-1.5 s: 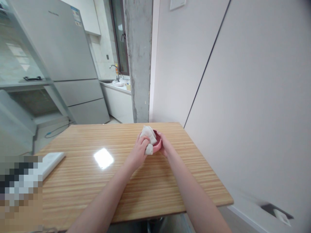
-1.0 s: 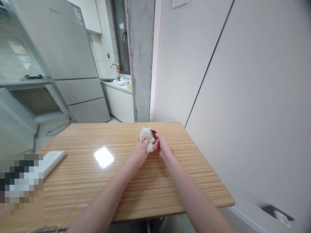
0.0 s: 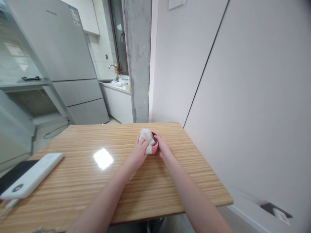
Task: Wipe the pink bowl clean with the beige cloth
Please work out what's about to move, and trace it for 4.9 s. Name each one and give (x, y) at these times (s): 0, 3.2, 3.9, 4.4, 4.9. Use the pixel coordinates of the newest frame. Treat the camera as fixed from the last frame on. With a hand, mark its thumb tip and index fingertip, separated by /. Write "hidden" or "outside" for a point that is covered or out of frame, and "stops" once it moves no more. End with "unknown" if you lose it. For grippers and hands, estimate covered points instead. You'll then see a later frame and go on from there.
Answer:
left hand: (147, 149)/(151, 149) (150, 150)/(152, 150) (147, 148)/(151, 148) (148, 149)/(152, 148) (139, 137)/(142, 135)

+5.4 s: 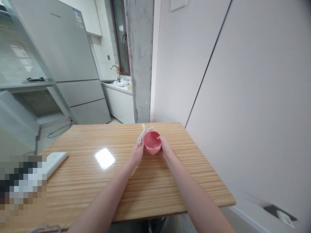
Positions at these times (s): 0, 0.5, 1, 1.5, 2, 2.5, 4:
left hand: (144, 136)/(148, 133) (141, 136)/(142, 131) (144, 139)/(141, 132) unknown
right hand: (157, 138)/(155, 135) (151, 137)/(151, 136) (153, 136)/(155, 137) (155, 136)/(154, 136) (151, 138)/(149, 138) (155, 136)/(152, 136) (157, 136)/(157, 136)

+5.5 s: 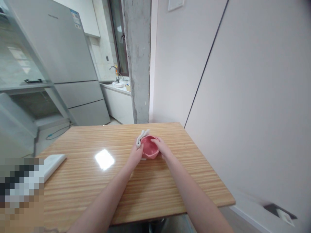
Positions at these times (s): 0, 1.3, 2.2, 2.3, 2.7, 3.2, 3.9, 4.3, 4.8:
pink bowl: (150, 147) (151, 147) (149, 146) (150, 144) (149, 144) (152, 141) (169, 138) (177, 137) (178, 138)
beige cloth: (141, 137) (142, 137) (141, 136) (141, 137) (139, 138) (142, 138) (146, 143) stops
right hand: (151, 140)/(151, 138) (153, 138)/(153, 138) (153, 138)/(152, 136) (154, 137)/(154, 136) (153, 138)/(154, 136) (159, 136)/(160, 135) (174, 133)/(176, 133) (184, 133)/(186, 134) (185, 134)/(183, 135)

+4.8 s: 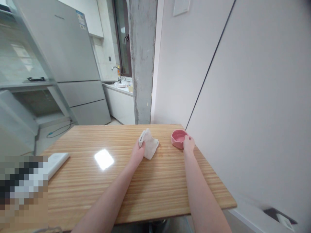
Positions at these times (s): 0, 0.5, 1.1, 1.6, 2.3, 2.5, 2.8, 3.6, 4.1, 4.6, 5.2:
beige cloth: (149, 144) (148, 144) (146, 146) (150, 144) (140, 152) (145, 155) (145, 154) (143, 150) (147, 148) (155, 159) (200, 168)
left hand: (145, 142)/(145, 138) (144, 140)/(143, 137) (141, 139)/(138, 135) (151, 142)/(151, 139) (139, 138)/(140, 137) (146, 141)/(146, 140) (132, 135)/(132, 136) (122, 143)/(119, 133) (155, 155)/(159, 145) (148, 144)/(148, 149) (152, 157)/(151, 157)

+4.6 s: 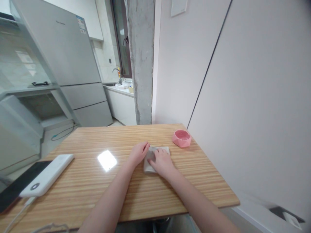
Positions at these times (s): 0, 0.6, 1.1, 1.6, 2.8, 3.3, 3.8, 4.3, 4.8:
pink bowl: (182, 138) (182, 138) (182, 138) (181, 137) (101, 142) stops
beige cloth: (157, 159) (201, 167) (201, 167) (201, 167) (201, 167) (201, 167) (138, 169) (91, 172) (85, 174)
left hand: (149, 144)/(150, 149) (154, 157)/(153, 157) (151, 154)/(154, 153) (152, 153)/(154, 149) (106, 147)/(101, 147) (108, 148)/(103, 146) (147, 167)/(144, 150) (81, 169)/(82, 158) (150, 151)/(154, 149)
right hand: (151, 158)/(154, 156) (175, 154)/(170, 148) (151, 154)/(144, 149) (177, 139)/(177, 137) (153, 147)/(151, 146) (175, 145)/(178, 141) unknown

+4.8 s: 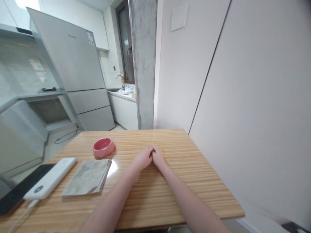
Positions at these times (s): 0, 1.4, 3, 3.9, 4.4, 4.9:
pink bowl: (104, 148) (137, 141) (151, 154) (156, 146) (158, 142) (159, 152)
beige cloth: (88, 177) (88, 177) (108, 160) (150, 148) stops
left hand: (151, 155)/(155, 153) (141, 147)/(140, 149) (106, 152)/(106, 153) (159, 159)/(156, 158) (158, 157)/(156, 156) (158, 158)/(158, 160)
right hand: (151, 152)/(146, 148) (159, 141)/(156, 139) (157, 147)/(154, 143) (156, 145)/(154, 142) (156, 145)/(159, 136) (156, 145)/(155, 140)

